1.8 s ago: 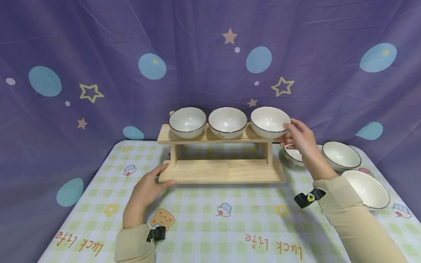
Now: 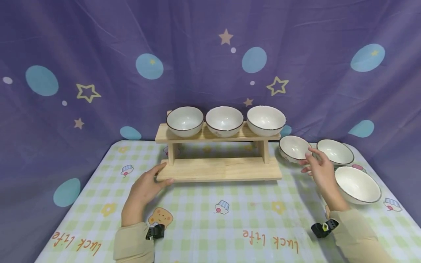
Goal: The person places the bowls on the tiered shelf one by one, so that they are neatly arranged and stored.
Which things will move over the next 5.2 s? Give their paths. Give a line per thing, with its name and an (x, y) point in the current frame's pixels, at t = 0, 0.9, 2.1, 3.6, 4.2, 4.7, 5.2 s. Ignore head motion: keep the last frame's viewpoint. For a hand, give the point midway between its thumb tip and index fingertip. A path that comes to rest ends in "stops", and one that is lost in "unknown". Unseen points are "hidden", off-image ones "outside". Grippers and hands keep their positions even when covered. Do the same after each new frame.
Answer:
white bowl with dark rim: (295, 150) (295, 150) (295, 149) (298, 154) (288, 158) (273, 162) (258, 164)
right hand: (304, 150) (308, 151) (306, 152) (313, 157) (302, 161) (285, 166) (270, 166)

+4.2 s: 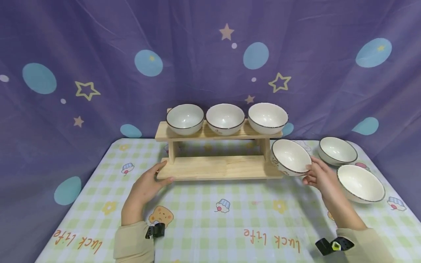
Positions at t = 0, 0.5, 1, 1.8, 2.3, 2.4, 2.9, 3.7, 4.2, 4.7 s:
white bowl with dark rim: (291, 158) (275, 163) (259, 165) (238, 164) (226, 164) (224, 164) (210, 163) (191, 160) (189, 160) (187, 160)
right hand: (305, 159) (287, 165) (271, 165) (249, 164) (238, 164) (235, 164) (221, 163) (203, 160) (201, 160) (199, 158)

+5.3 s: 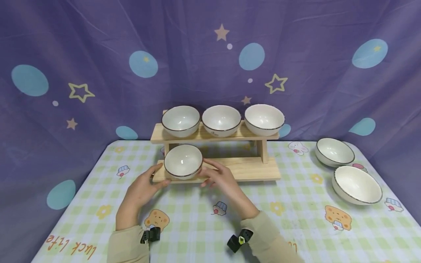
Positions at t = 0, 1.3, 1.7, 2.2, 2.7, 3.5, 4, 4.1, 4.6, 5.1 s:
right hand: (198, 163) (263, 176) (292, 171) (326, 166) (353, 168) (378, 178) (380, 181) (379, 181) (374, 186) (373, 188)

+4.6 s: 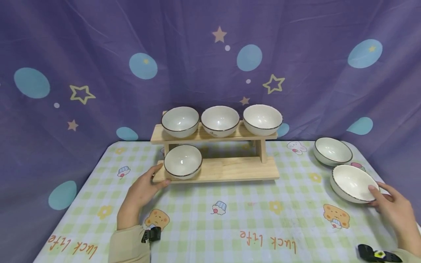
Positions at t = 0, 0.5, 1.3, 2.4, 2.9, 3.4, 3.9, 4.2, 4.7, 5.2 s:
white bowl with dark scalloped rim: (355, 184) (354, 184) (349, 181) (317, 168) (298, 166) (279, 169) (261, 167) (248, 167) (236, 165) (230, 163)
right hand: (371, 184) (371, 186) (367, 181) (327, 171) (309, 171) (290, 172) (271, 170) (259, 169) (246, 167) (240, 163)

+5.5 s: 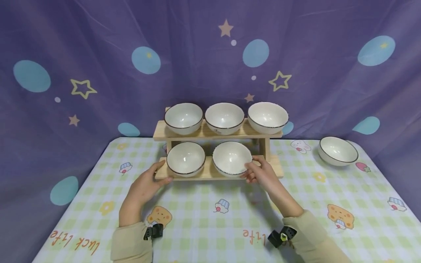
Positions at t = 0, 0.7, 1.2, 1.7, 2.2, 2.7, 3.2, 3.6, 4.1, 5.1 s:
right hand: (243, 160) (239, 159) (240, 158) (249, 158) (274, 159) (304, 159) (332, 160) (347, 159) (356, 159) (348, 154)

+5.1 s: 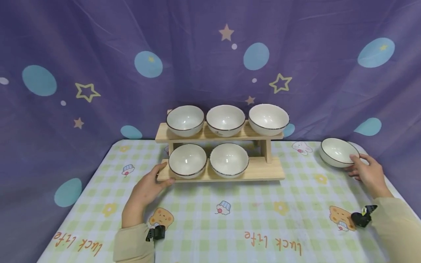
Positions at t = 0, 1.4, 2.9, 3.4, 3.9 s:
white bowl with dark rim: (339, 153) (344, 154) (302, 158) (294, 160) (282, 162)
right hand: (349, 155) (358, 157) (313, 153) (305, 155) (293, 158)

